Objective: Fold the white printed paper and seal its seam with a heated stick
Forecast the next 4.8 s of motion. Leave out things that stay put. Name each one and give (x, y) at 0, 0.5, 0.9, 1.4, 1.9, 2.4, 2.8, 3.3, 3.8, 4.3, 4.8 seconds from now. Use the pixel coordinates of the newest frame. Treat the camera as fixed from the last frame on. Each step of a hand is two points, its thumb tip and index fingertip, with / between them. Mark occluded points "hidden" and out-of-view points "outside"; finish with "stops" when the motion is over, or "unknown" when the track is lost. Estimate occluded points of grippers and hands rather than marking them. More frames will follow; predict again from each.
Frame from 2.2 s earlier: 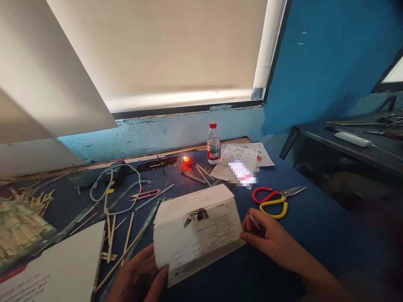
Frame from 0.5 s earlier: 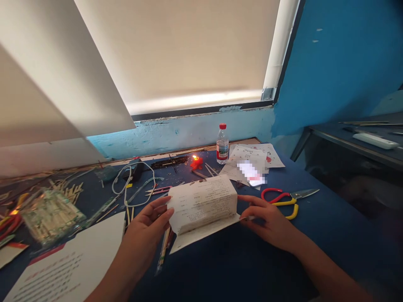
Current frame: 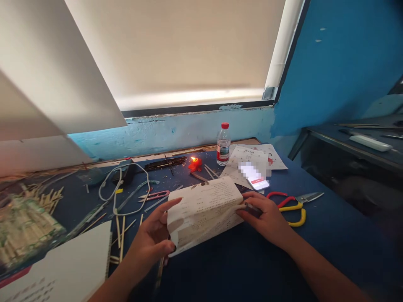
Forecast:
white printed paper sheet: (205, 213) (206, 210) (205, 210) (209, 210) (214, 205) (217, 205) stops
translucent glue stick: hidden (257, 206) (258, 204) (261, 201) (267, 200) (263, 199) (267, 199) stops
left hand: (174, 238)/(182, 201) (188, 229)/(185, 205) (186, 222)/(185, 200) (185, 226)/(181, 194) (195, 233)/(175, 193) (192, 227)/(179, 196) (194, 233)/(181, 196) (192, 232)/(185, 197) (195, 227)/(195, 222) (193, 230)/(197, 220) (199, 234)/(202, 219)
right hand: (239, 212)/(237, 212) (239, 210)/(242, 210) (240, 210)/(247, 212) (242, 209)/(251, 204) (246, 202)/(255, 199) (246, 201)/(253, 193) (247, 199)/(254, 192) (247, 201)/(252, 194) stops

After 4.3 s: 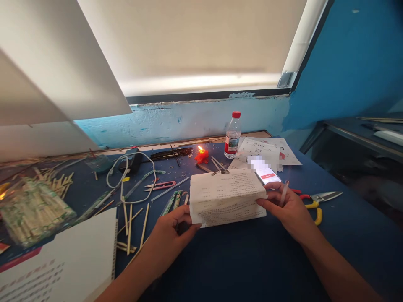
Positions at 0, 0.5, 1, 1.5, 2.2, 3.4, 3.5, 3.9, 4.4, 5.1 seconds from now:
white printed paper sheet: (227, 198) (226, 199) (226, 199) (224, 198) (225, 200) (216, 193) (215, 193) (211, 193) (212, 194) (208, 194)
translucent glue stick: (284, 194) (284, 194) (282, 194) (278, 197) (278, 198) (294, 237) stops
left hand: (199, 223)/(203, 213) (206, 228)/(209, 212) (205, 226)/(208, 209) (202, 221)/(205, 204) (203, 229)/(208, 211) (199, 217)/(197, 200) stops
right hand: (258, 198)/(263, 189) (256, 199)/(261, 190) (257, 198)/(261, 188) (253, 206)/(257, 189) (254, 206)/(256, 193) (227, 235)/(221, 246) (215, 222)/(208, 236) (207, 211)/(205, 227) (209, 212)/(208, 230) (221, 199)/(224, 215)

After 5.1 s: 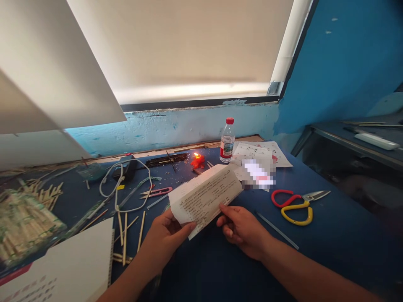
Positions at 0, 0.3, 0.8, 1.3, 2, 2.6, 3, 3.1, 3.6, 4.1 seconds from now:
white printed paper sheet: (205, 199) (205, 199) (208, 198) (205, 199) (217, 204) (218, 205) (218, 204) (218, 205) (215, 204) (220, 206)
translucent glue stick: (278, 230) (278, 230) (278, 230) (278, 230) (278, 230) (281, 235) (275, 201) (251, 207) hidden (190, 148)
left hand: (199, 222)/(196, 205) (200, 223)/(197, 207) (200, 223)/(198, 207) (199, 225)/(199, 206) (200, 224)/(204, 207) (200, 226)/(205, 210) (201, 230)/(205, 210) (201, 231)/(206, 211) (195, 225)/(204, 219) (200, 232)/(209, 222)
right hand: (218, 203)/(221, 218) (228, 196)/(232, 207) (209, 212)/(214, 231) (239, 191)/(243, 199) (248, 199)/(249, 206) (274, 221)/(267, 212) (264, 188)/(261, 182) (247, 191)/(244, 188) (237, 209)/(224, 205) (198, 141)/(198, 151)

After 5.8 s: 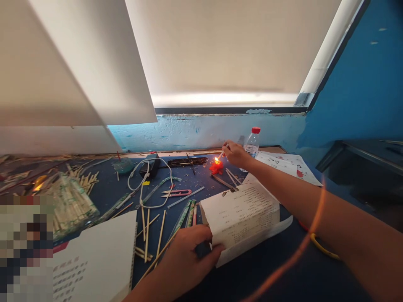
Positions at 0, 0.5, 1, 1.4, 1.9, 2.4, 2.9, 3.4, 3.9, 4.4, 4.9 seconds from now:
left hand: (220, 247)/(223, 246) (220, 248)/(221, 246) (220, 248)/(218, 250) (220, 247)/(219, 249) (219, 247)/(216, 253) (219, 248)/(214, 253) (219, 248)/(216, 252) (218, 248)/(209, 259) (218, 248)/(213, 258) (219, 249)/(218, 257) (218, 248)/(213, 259)

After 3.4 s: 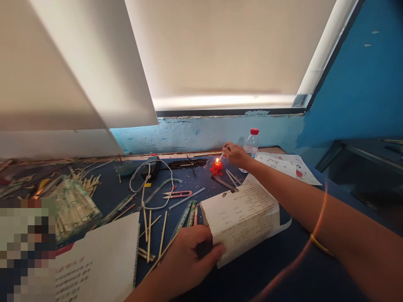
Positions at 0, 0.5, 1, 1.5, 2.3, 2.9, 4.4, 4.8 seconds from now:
white printed paper sheet: (242, 221) (242, 220) (242, 221) (243, 221) (242, 220) (242, 221) (242, 231) (242, 234)
translucent glue stick: (222, 155) (221, 155) (221, 155) (222, 154) (225, 154) (242, 163) (253, 228) (247, 240)
left hand: (219, 247)/(210, 258) (219, 247)/(214, 257) (219, 247)/(219, 256) (219, 247)/(214, 257) (221, 249)/(215, 259) (224, 248)/(227, 244) (223, 244)/(226, 241) (221, 243)/(227, 237)
right hand: (220, 152)/(221, 149) (220, 152)/(221, 149) (220, 152)/(221, 149) (220, 152)/(221, 149) (225, 149)/(226, 148) (237, 162)/(240, 164) (266, 239)/(267, 236) (262, 254)/(258, 253)

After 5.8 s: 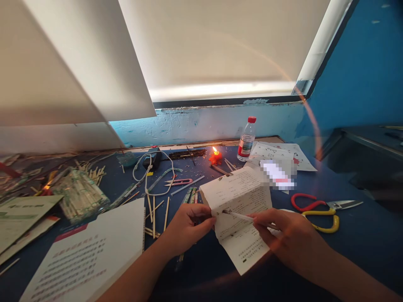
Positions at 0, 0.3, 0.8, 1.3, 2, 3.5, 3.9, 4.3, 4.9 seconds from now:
white printed paper sheet: (237, 212) (237, 210) (237, 210) (237, 209) (236, 205) (234, 201) (235, 202) (237, 200) (239, 198)
translucent glue stick: (244, 218) (249, 215) (254, 210) (258, 207) (267, 199) (295, 183) (277, 181) (280, 188) (281, 187)
left hand: (217, 222)/(224, 215) (216, 221)/(224, 214) (217, 221)/(225, 210) (214, 217)/(220, 201) (213, 217)/(219, 201) (212, 218)/(219, 202) (212, 219)/(219, 202) (211, 221)/(223, 207) (219, 212)/(221, 203)
right hand: (259, 227)/(252, 226) (265, 226)/(255, 222) (270, 220)/(261, 216) (270, 215)/(263, 212) (281, 203)/(278, 205) (303, 181)/(298, 182) (278, 202)/(276, 178) (265, 195)/(266, 178) (267, 196)/(267, 181)

